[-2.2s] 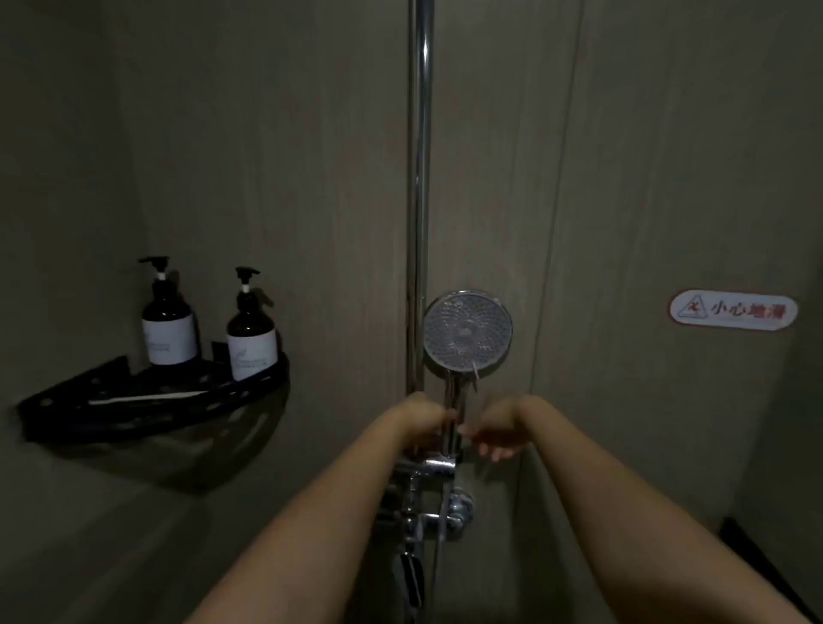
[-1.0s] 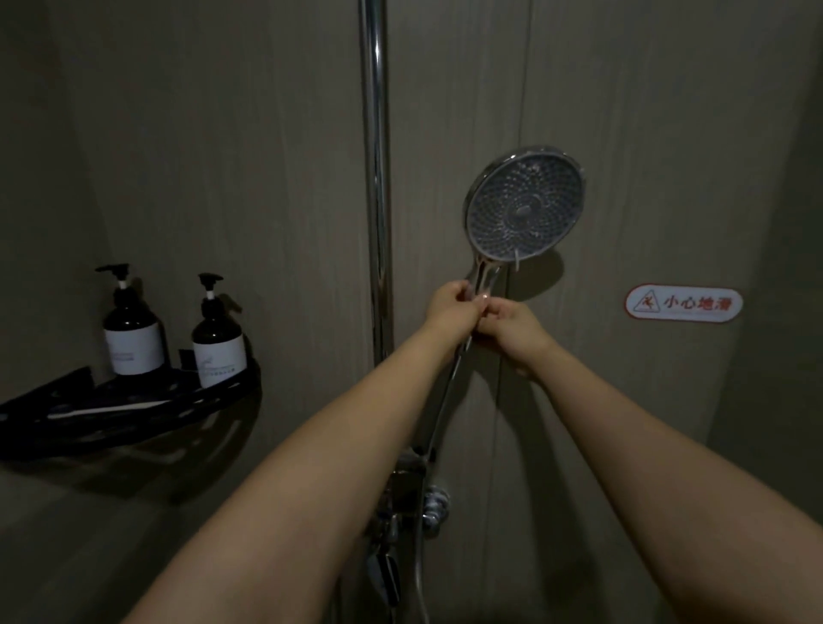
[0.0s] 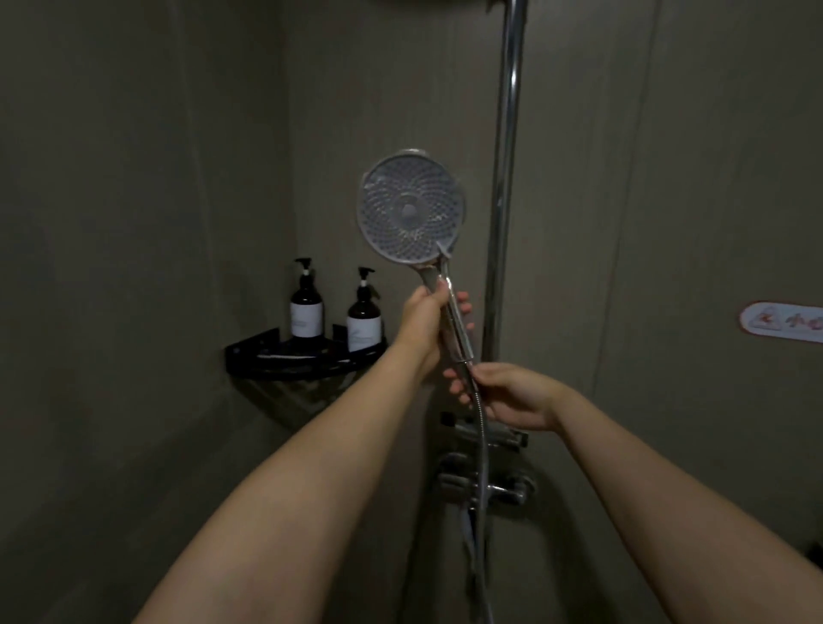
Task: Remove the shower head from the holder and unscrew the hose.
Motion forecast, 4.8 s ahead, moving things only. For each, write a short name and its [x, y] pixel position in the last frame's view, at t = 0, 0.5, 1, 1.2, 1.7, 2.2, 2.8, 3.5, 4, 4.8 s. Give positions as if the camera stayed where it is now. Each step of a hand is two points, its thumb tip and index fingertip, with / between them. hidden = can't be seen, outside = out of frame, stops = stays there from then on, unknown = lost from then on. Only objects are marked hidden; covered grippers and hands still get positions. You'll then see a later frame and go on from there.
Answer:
round chrome shower head: [410, 212] [245, 272] [184, 285] [197, 289] [199, 287] [182, 292] [196, 289] [211, 292] [208, 290] [202, 294]
flexible metal shower hose: [484, 502] [352, 612] [382, 595] [374, 583] [377, 599] [384, 611] [390, 615] [391, 609] [399, 610] outside
left hand: [445, 282]/[452, 288] [318, 308]/[330, 326] [278, 313]/[278, 332] [287, 316]/[286, 335] [293, 314]/[292, 335] [285, 316]/[283, 338] [296, 315]/[296, 335] [306, 316]/[303, 339] stops
right hand: [468, 369]/[450, 373] [302, 441]/[320, 463] [289, 435]/[298, 442] [326, 430]/[317, 438] [339, 419]/[326, 431] [334, 425]/[328, 432] [336, 433]/[339, 439] [349, 416]/[330, 456] [347, 439]/[346, 445] [347, 427]/[334, 437]

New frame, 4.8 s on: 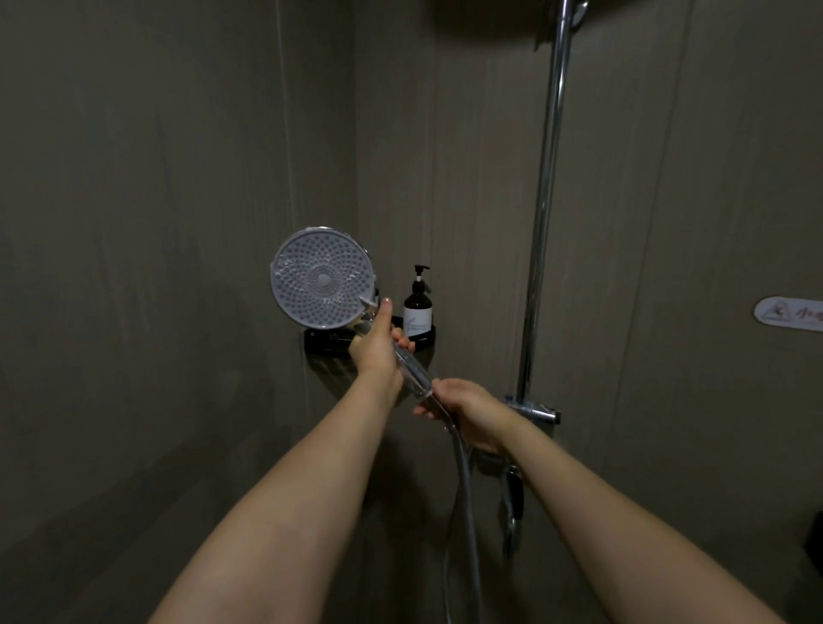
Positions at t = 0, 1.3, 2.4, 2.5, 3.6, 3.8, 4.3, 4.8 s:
flexible metal shower hose: [471, 525] [471, 533] [472, 539] [475, 540] [474, 542] [476, 543] [479, 543] [466, 542]
right hand: [427, 386]/[416, 393] [426, 390]/[421, 395] [436, 392]/[425, 405] [433, 401]/[428, 409] [427, 403]/[434, 399] [430, 408]/[433, 408] [432, 406]/[432, 391] [435, 412]/[432, 410]

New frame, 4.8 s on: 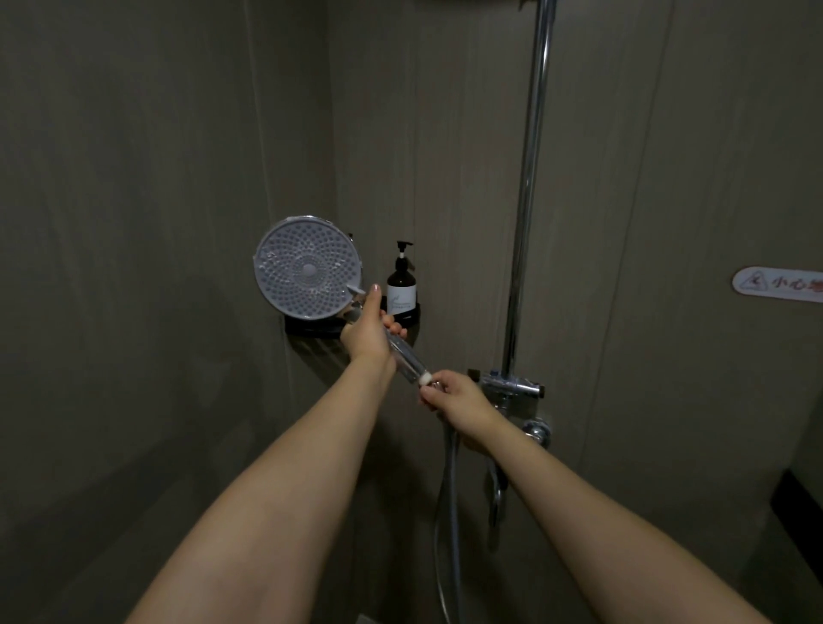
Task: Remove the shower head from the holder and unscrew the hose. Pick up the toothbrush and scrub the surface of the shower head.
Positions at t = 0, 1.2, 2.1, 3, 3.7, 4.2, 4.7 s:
round chrome shower head: [307, 270] [427, 269] [436, 273] [415, 272] [280, 237] [286, 245] [291, 263]
flexible metal shower hose: [454, 515] [547, 489] [524, 467] [496, 594] stops
white toothbrush: hidden [349, 315] [349, 315] [349, 315] [349, 315] [343, 320] [373, 339]
left hand: [383, 290]/[385, 305] [465, 303]/[459, 313] [473, 301]/[469, 311] [456, 298]/[450, 309] [326, 269]/[321, 279] [323, 279]/[320, 287] [324, 298]/[318, 307]
right hand: [420, 389]/[418, 387] [550, 381]/[552, 370] [530, 374]/[532, 372] [514, 391]/[515, 385] [360, 312]/[368, 307] [357, 321]/[359, 319] [361, 300]/[359, 293]

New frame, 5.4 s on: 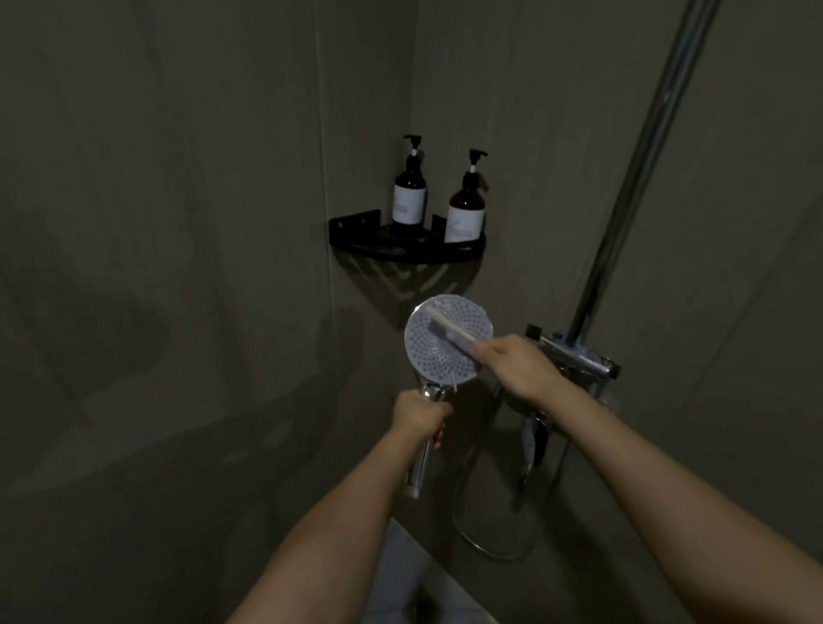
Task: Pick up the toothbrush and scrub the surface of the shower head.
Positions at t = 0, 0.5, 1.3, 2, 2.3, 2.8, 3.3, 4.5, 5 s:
round chrome shower head: [447, 342] [440, 349] [418, 334] [427, 333] [430, 335] [435, 334] [434, 331] [421, 332] [432, 335]
white toothbrush: [457, 331] [447, 334] [406, 335] [484, 310] [466, 312] [477, 326] [460, 351] [502, 347] [448, 346]
left hand: [447, 413]/[442, 417] [438, 426]/[430, 430] [420, 413]/[411, 416] [425, 415]/[416, 419] [426, 417]/[417, 423] [428, 414]/[422, 416] [431, 413]/[425, 418] [418, 413]/[413, 417] [429, 419]/[422, 424]
right hand: [468, 338]/[477, 376] [458, 342]/[463, 377] [440, 333]/[441, 370] [487, 328]/[481, 362] [471, 326]/[469, 364] [486, 347]/[489, 379] [478, 360]/[480, 394] [505, 363]/[508, 397] [467, 356]/[473, 377]

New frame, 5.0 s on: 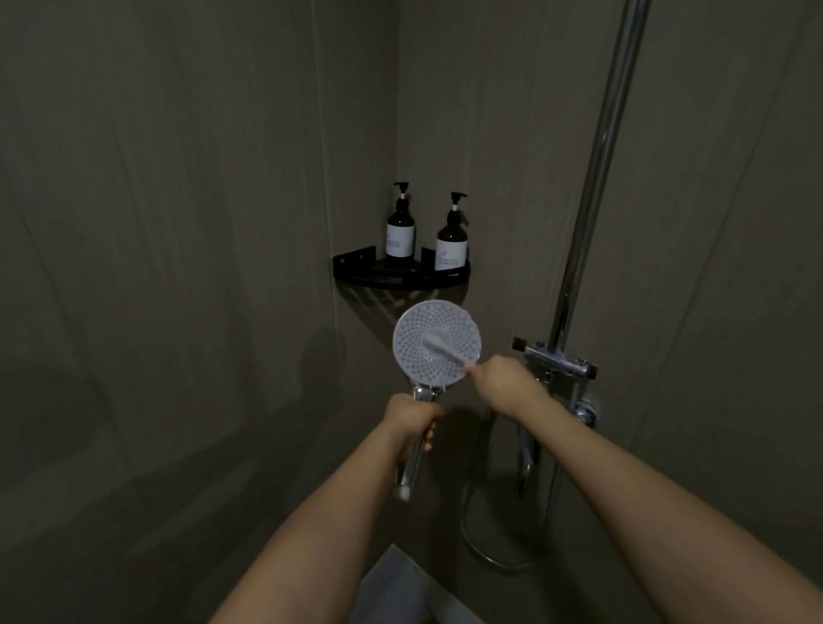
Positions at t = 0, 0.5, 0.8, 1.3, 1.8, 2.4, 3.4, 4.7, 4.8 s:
round chrome shower head: [436, 346] [435, 346] [436, 343] [437, 344] [430, 341] [434, 342] [437, 344] [446, 319] [445, 319]
white toothbrush: [451, 351] [447, 313] [452, 307] [414, 355] [425, 396] [469, 333] [493, 328] [462, 410] [464, 436]
left hand: [438, 420]/[434, 422] [434, 421]/[430, 424] [435, 416]/[429, 418] [435, 418]/[431, 420] [432, 414]/[431, 417] [435, 415]/[431, 416] [439, 416]/[436, 417] [409, 342]/[462, 380] [407, 343]/[461, 383]
right hand: [467, 361]/[472, 380] [455, 329]/[453, 360] [458, 324]/[451, 354] [424, 369]/[423, 395] [447, 380]/[452, 408] [477, 351]/[481, 384] [498, 347]/[499, 378] [469, 396]/[499, 429] [471, 417]/[514, 444]

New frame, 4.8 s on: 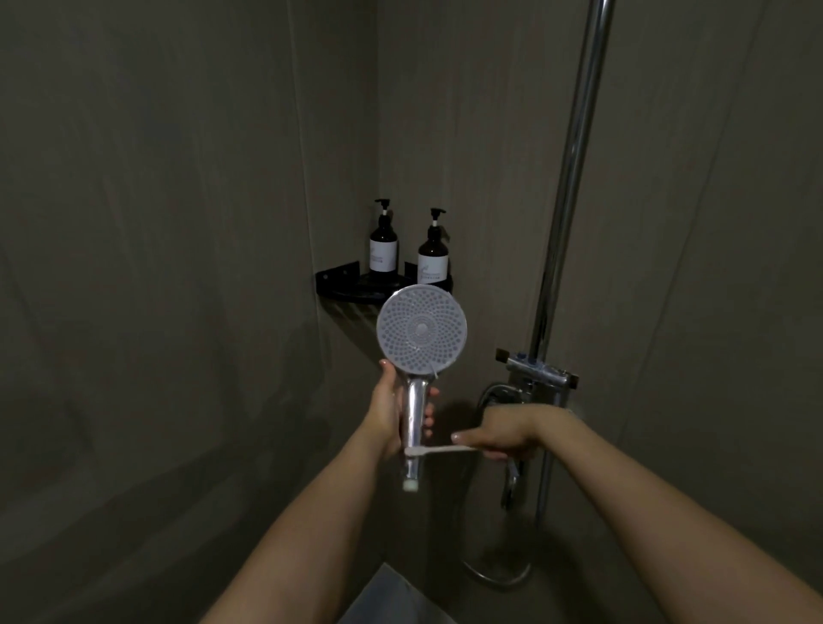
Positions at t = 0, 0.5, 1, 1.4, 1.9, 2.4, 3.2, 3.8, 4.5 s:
round chrome shower head: [422, 333] [426, 329] [409, 322] [401, 314] [385, 313] [372, 317] [438, 328] [440, 334] [438, 335]
white toothbrush: [441, 449] [434, 410] [447, 393] [433, 467] [463, 438] [449, 454] [436, 339] [439, 333] [502, 329]
left hand: [385, 358]/[439, 396] [391, 354]/[441, 388] [390, 350]/[433, 387] [382, 341]/[421, 381] [372, 341]/[410, 380] [361, 344]/[400, 382] [417, 351]/[448, 397] [434, 369]/[443, 404] [431, 368]/[440, 406]
right hand: [448, 430]/[490, 456] [448, 400]/[483, 433] [458, 388]/[481, 420] [444, 447]/[484, 463] [466, 416]/[505, 426] [459, 426]/[496, 429] [451, 345]/[444, 363] [470, 338]/[463, 357] [517, 349]/[511, 371]

